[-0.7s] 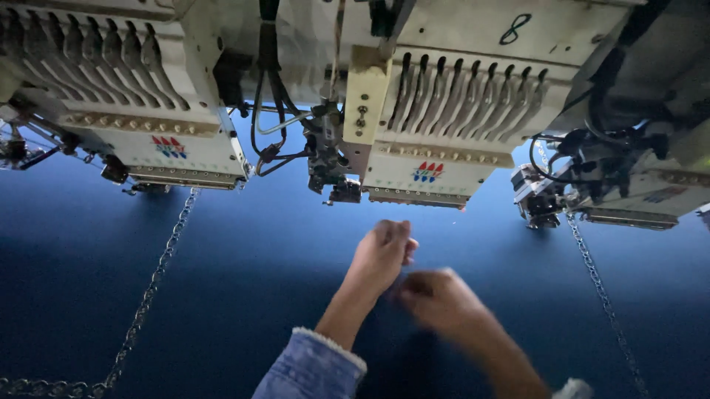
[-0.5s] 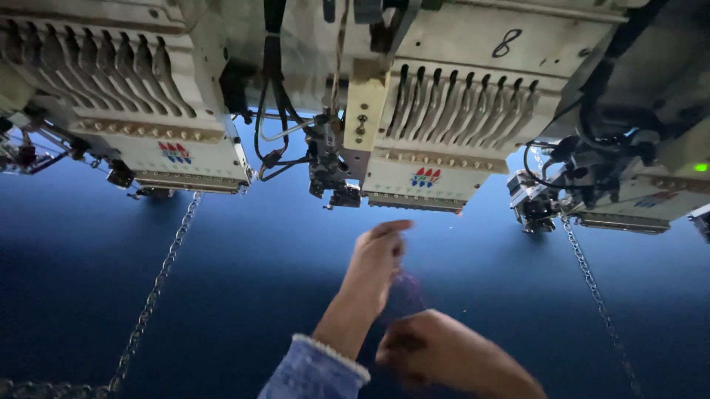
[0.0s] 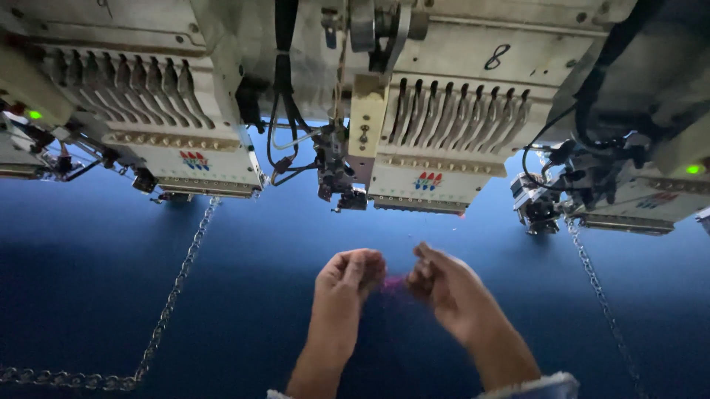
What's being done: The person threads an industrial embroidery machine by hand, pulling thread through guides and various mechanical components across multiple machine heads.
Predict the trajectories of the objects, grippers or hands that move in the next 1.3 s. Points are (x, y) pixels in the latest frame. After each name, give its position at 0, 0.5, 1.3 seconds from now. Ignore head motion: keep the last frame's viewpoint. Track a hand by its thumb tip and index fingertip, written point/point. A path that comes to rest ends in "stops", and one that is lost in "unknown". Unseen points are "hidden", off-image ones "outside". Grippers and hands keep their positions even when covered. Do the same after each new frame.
left hand: (360, 258)/(374, 260) (395, 317)/(419, 318) (421, 282)/(420, 286)
right hand: (421, 249)/(417, 257) (427, 253)/(421, 258) (445, 372)/(436, 340)

